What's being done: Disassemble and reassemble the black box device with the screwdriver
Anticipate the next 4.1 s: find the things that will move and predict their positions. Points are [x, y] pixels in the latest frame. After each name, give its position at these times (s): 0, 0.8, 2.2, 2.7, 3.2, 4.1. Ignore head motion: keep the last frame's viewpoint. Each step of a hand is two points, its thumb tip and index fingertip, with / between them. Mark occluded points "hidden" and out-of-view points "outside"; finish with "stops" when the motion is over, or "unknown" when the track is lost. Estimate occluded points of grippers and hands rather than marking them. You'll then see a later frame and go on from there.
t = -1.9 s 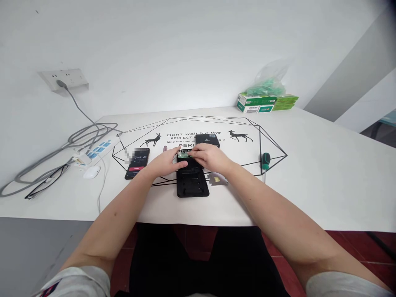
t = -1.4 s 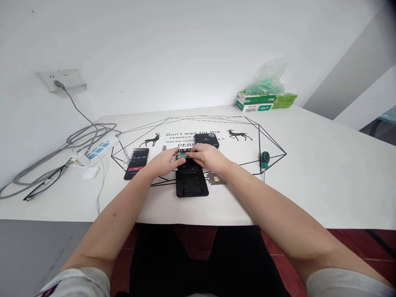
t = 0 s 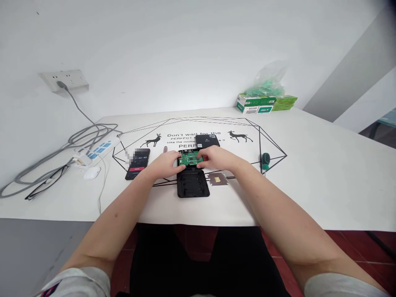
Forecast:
metal plate with yellow pad: [217, 179] [217, 179] [213, 171] [191, 182] stops
left hand: [185, 166]/[184, 159] [180, 164]/[183, 157] [177, 182]/[180, 152] [180, 183]/[181, 154] [169, 159]/[172, 158] [171, 156]/[173, 158]
right hand: [198, 166]/[198, 161] [201, 165]/[198, 164] [218, 180]/[214, 168] [191, 194]/[194, 182] [191, 195]/[197, 182] [191, 193]/[198, 183]

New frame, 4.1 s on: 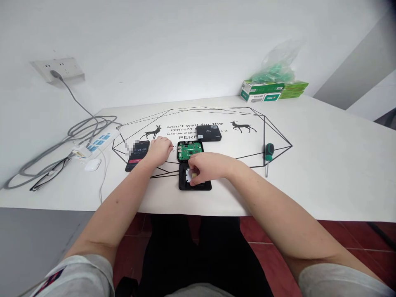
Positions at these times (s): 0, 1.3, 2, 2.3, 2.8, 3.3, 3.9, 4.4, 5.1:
green and black screwdriver: [269, 154] [267, 157] [203, 130] [205, 130] [205, 131] [203, 132] [197, 137] [187, 145] [184, 147]
left hand: [171, 147]/[173, 150] [176, 144]/[176, 142] [187, 158]/[188, 152] [188, 161]/[189, 157] [188, 162]/[188, 157] [188, 163]/[188, 158] [187, 166]/[189, 164] [184, 169]/[189, 168] [183, 169]/[186, 169]
right hand: [191, 184]/[198, 174] [252, 143]/[264, 145] [208, 124]/[217, 112] [207, 126]/[218, 111] [206, 126]/[218, 112] [205, 128]/[215, 112] [195, 138]/[204, 120] [185, 145]/[186, 129] [181, 148]/[182, 132]

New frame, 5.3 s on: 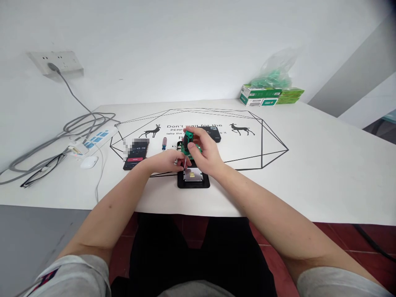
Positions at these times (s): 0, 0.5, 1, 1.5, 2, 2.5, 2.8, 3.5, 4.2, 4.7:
left hand: [182, 169]/[185, 169] [178, 154]/[182, 158] [163, 144]/[169, 144] [163, 148]/[168, 147] [166, 148]/[168, 151] [167, 147]/[168, 148] [171, 143]/[172, 148] [177, 149]/[180, 150] [178, 149]/[179, 153] [177, 150]/[179, 154]
right hand: [189, 144]/[183, 130] [190, 144]/[182, 134] [185, 143]/[192, 133] [185, 144]/[186, 135] [187, 143]/[192, 135] [193, 140]/[184, 135] [192, 140]/[184, 131] [189, 143]/[183, 135] [183, 146]/[188, 136] [186, 142]/[185, 133]

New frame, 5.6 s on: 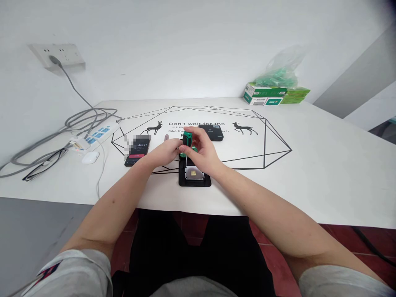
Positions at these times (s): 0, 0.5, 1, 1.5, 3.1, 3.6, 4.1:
green and black screwdriver: [187, 144] [206, 130] [204, 133] [193, 143] [191, 149] [188, 152] [194, 151]
left hand: [181, 148]/[184, 153] [184, 155]/[186, 159] [185, 155]/[186, 160] [185, 170]/[189, 175] [179, 150]/[179, 151] [162, 144]/[167, 143] [170, 145]/[175, 143]
right hand: [180, 147]/[182, 130] [203, 130]/[214, 111] [200, 132]/[210, 114] [189, 146]/[188, 126] [189, 151]/[192, 142] [190, 149]/[184, 140] [187, 149]/[196, 142]

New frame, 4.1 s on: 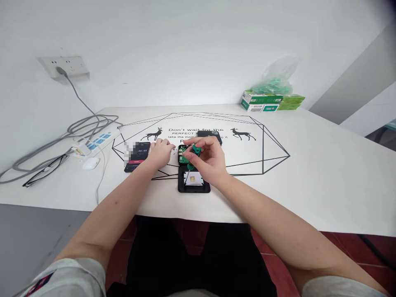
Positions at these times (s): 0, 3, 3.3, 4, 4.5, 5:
green and black screwdriver: [192, 157] [188, 160] [195, 148] [207, 139] stops
right hand: [186, 155]/[195, 149] [176, 165]/[183, 153] [187, 154]/[196, 138] [200, 142]/[218, 129] [200, 141]/[219, 128] [203, 137]/[220, 125]

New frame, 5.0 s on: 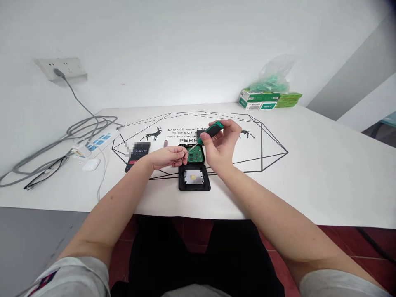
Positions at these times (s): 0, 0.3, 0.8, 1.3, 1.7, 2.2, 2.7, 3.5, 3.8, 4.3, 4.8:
green and black screwdriver: [207, 135] [207, 135] [207, 136] [207, 135] [209, 136] [205, 147] [201, 148] [210, 148] [204, 151] [203, 152] [206, 154]
left hand: [190, 155]/[184, 159] [191, 155]/[185, 159] [191, 155]/[185, 160] [192, 155]/[185, 160] [192, 152]/[193, 156] [184, 153]/[185, 151] [184, 155]/[184, 155] stops
right hand: [202, 136]/[219, 123] [202, 136]/[218, 123] [202, 139]/[216, 125] [202, 139]/[216, 124] [207, 135]/[219, 120] [199, 146]/[202, 133] [194, 150]/[196, 137] [199, 143]/[208, 140] [200, 144]/[200, 141] [198, 149]/[202, 141] [206, 143]/[208, 141]

